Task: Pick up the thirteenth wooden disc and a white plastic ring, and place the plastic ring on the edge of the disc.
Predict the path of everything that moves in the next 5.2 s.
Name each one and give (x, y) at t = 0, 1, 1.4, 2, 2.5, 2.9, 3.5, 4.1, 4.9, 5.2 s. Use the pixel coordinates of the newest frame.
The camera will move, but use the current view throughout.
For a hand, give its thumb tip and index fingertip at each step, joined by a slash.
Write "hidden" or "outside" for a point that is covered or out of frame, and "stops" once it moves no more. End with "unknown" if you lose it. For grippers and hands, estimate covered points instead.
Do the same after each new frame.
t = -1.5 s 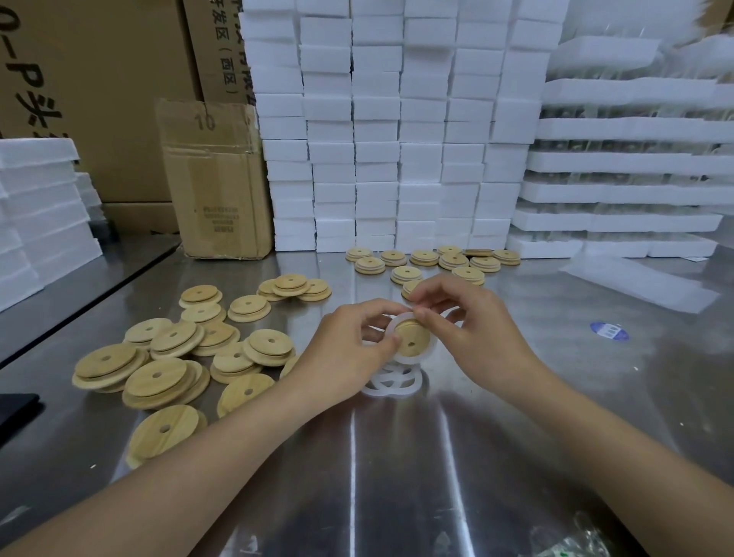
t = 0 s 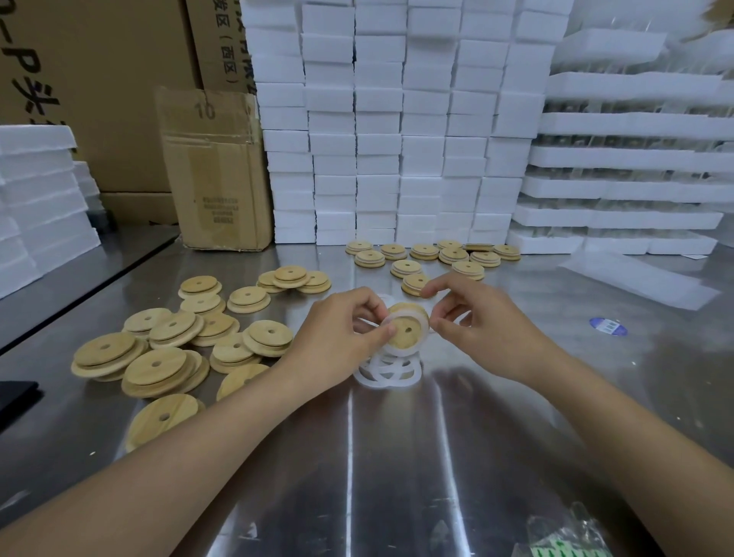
left hand: (395, 326)/(386, 325) (402, 329)/(393, 327) (404, 333)/(394, 329) (402, 342)/(394, 327) (404, 337)/(412, 305) (403, 337)/(411, 303) (403, 337)/(411, 303) (402, 331)/(409, 303) (401, 327)/(404, 305) (393, 330)/(398, 307)
right hand: (438, 321)/(423, 299) (415, 323)/(423, 316) (418, 320)/(421, 317) (426, 311)/(427, 314) (430, 311)/(431, 316) (432, 310)/(433, 318) (436, 312)/(439, 320) (437, 330)/(442, 329) (439, 347)/(447, 352) (434, 340)/(439, 346)

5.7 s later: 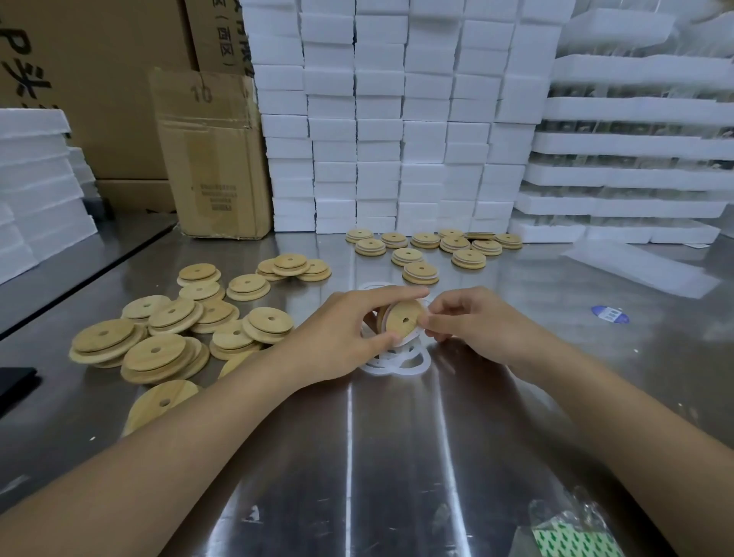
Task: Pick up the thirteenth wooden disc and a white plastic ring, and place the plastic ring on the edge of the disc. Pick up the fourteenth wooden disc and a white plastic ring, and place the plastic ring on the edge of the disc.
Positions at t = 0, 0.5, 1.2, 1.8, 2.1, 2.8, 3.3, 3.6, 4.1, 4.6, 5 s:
wooden disc with center hole: (403, 319) (410, 318) (399, 287) (412, 286) (397, 266) (401, 266) (413, 269) (436, 291) (483, 303) (465, 263) (465, 263)
white plastic ring: (404, 323) (412, 320) (400, 288) (412, 287) (399, 270) (403, 270) (414, 273) (436, 293) (484, 305) (466, 264) (466, 264)
left hand: (397, 336)/(426, 286) (401, 333)/(426, 286) (390, 298)/(394, 252) (402, 305)/(414, 254) (389, 276)/(383, 237) (391, 272)/(383, 240) (409, 299)/(393, 246) (398, 311)/(394, 275) (391, 298)/(395, 271) (368, 294)/(386, 277) (307, 336)/(309, 307)
right hand: (420, 316)/(429, 330) (427, 328)/(432, 334) (419, 300)/(421, 317) (407, 301)/(417, 322) (409, 295)/(414, 307) (414, 271)/(413, 312) (426, 260)/(418, 291) (432, 291)/(442, 281) (479, 291)/(489, 285) (458, 314)/(448, 295) (448, 315)/(444, 317)

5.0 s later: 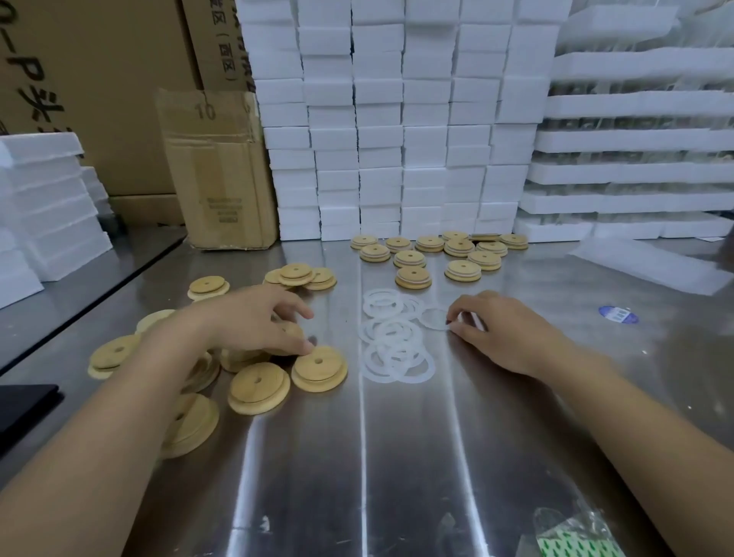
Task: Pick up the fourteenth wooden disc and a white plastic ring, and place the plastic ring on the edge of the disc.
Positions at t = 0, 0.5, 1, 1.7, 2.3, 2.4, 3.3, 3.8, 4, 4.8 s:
wooden disc with center hole: (275, 335) (349, 317) (401, 330) (388, 330) (396, 335) (398, 335) stops
white plastic ring: (436, 318) (451, 312) (428, 290) (415, 297) (392, 331) (393, 332) (400, 333) stops
left hand: (313, 347)/(315, 317) (361, 313)/(362, 302) (417, 341)/(411, 304) (398, 322)/(400, 303) (399, 336)/(409, 301) (401, 335)/(410, 302) (392, 313)/(415, 301) (394, 311)/(421, 293) (392, 312)/(421, 293) (387, 315)/(409, 299)
right hand: (452, 322)/(448, 323) (454, 315)/(456, 321) (443, 281)/(444, 292) (437, 280)/(428, 270) (404, 314)/(399, 311) (406, 312)/(398, 310) (415, 310)/(407, 312) (418, 311)/(412, 308) (423, 325)/(421, 309) (417, 356)/(411, 325)

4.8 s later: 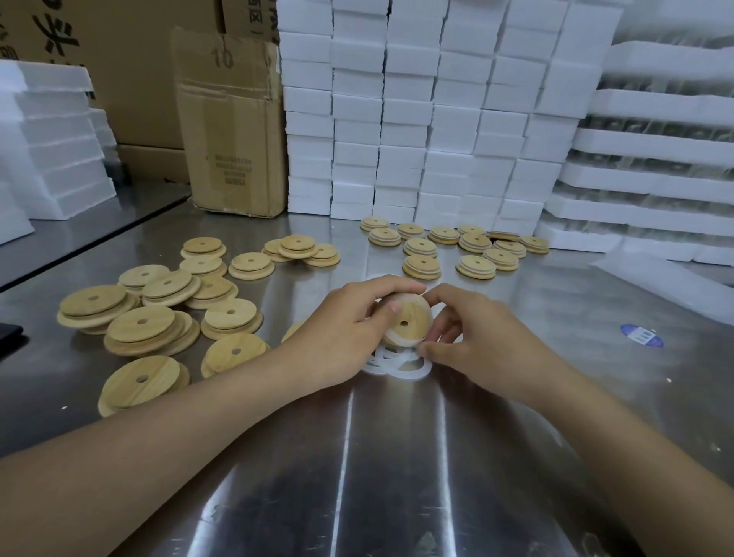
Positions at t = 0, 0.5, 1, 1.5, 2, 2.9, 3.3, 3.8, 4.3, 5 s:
wooden disc with center hole: (405, 320) (412, 319) (418, 321) (416, 323) (415, 325) (416, 321) (419, 317) (416, 318) (422, 300) (424, 293)
white plastic ring: (405, 320) (412, 318) (417, 321) (415, 325) (411, 324) (413, 320) (416, 317) (413, 319) (418, 301) (421, 293)
left hand: (390, 300)/(416, 286) (403, 309)/(405, 287) (407, 314)/(394, 309) (409, 315)/(390, 314) (391, 309)/(377, 311) (391, 318)/(383, 335) (388, 317)/(384, 328) (390, 315)/(385, 333) (398, 309)/(399, 328) (395, 300)/(397, 324)
right hand: (416, 349)/(414, 314) (418, 334)/(424, 320) (417, 316)/(418, 293) (421, 315)/(422, 304) (425, 314)/(421, 306) (427, 310)/(408, 302) (431, 301)/(416, 297) (426, 307)/(412, 299) (434, 285)/(419, 274) (439, 284)/(431, 267)

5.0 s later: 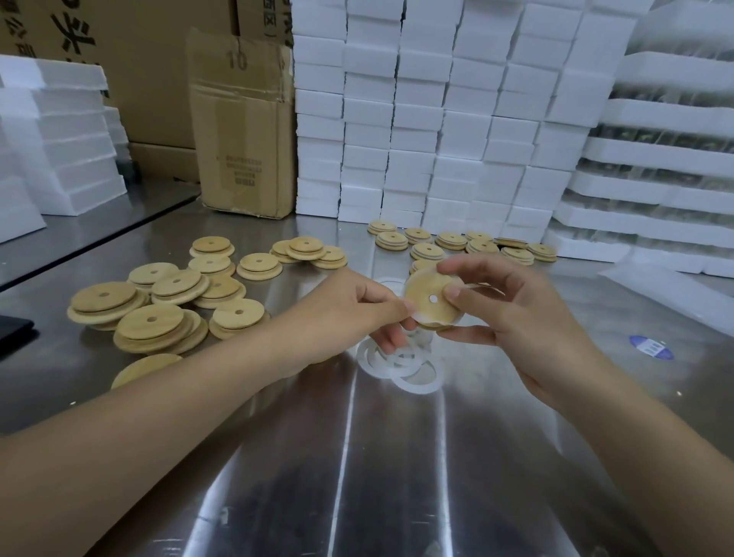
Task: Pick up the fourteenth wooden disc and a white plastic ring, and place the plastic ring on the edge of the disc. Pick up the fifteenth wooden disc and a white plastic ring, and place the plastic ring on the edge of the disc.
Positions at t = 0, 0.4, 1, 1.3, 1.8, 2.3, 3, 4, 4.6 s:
wooden disc with center hole: (434, 299) (437, 284) (443, 271) (445, 281) (481, 318) (479, 317) (469, 280) stops
white plastic ring: (430, 299) (432, 285) (439, 274) (442, 284) (481, 322) (477, 321) (469, 284) stops
wooden disc with center hole: (317, 348) (317, 348) (317, 348) (317, 348) (317, 348) (317, 348) (317, 348) (382, 285) (409, 308)
white plastic ring: (416, 372) (416, 372) (416, 372) (416, 372) (416, 372) (416, 372) (416, 372) (417, 375) (422, 332)
left hand: (404, 305)/(405, 329) (415, 305)/(413, 321) (413, 286)/(414, 304) (400, 284)/(405, 297) (381, 274)/(392, 284) (368, 268)/(380, 276) (364, 262)/(370, 274) (396, 310)/(388, 269) (397, 301)/(419, 288)
right hand: (449, 289)/(441, 273) (455, 278)/(454, 261) (467, 268)/(464, 248) (455, 282)/(458, 264) (493, 306)/(502, 309) (466, 309)/(474, 312) (468, 320)/(459, 296) (426, 360)/(431, 361) (436, 312)/(426, 308)

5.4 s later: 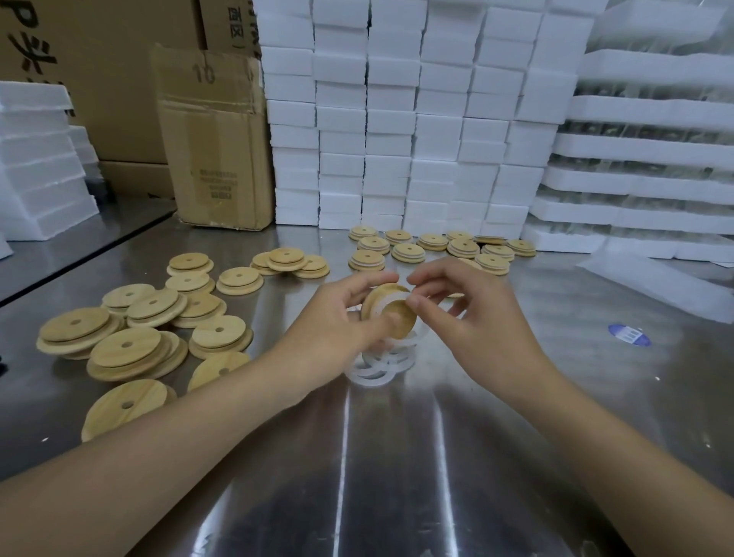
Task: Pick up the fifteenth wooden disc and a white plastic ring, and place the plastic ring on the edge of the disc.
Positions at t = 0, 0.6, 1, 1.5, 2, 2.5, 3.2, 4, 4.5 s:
wooden disc with center hole: (388, 312) (395, 325) (394, 323) (393, 321) (398, 325) (407, 309) (409, 310) (442, 298) (430, 300)
white plastic ring: (397, 319) (393, 324) (395, 323) (394, 322) (399, 325) (407, 308) (411, 308) (441, 300) (431, 304)
left hand: (395, 316)/(396, 277) (380, 313)/(409, 288) (373, 308)/(398, 283) (375, 307)/(394, 282) (378, 310)/(403, 288) (382, 305)/(379, 278) (394, 308)/(372, 342) (410, 307)/(387, 350) (396, 292)/(380, 331)
right hand: (412, 300)/(410, 284) (412, 307)/(407, 302) (416, 305)/(410, 303) (415, 325)/(418, 316) (406, 355)/(410, 329) (405, 314)/(411, 314) (408, 304)/(408, 310) (442, 280)/(447, 293) (436, 281)/(451, 300)

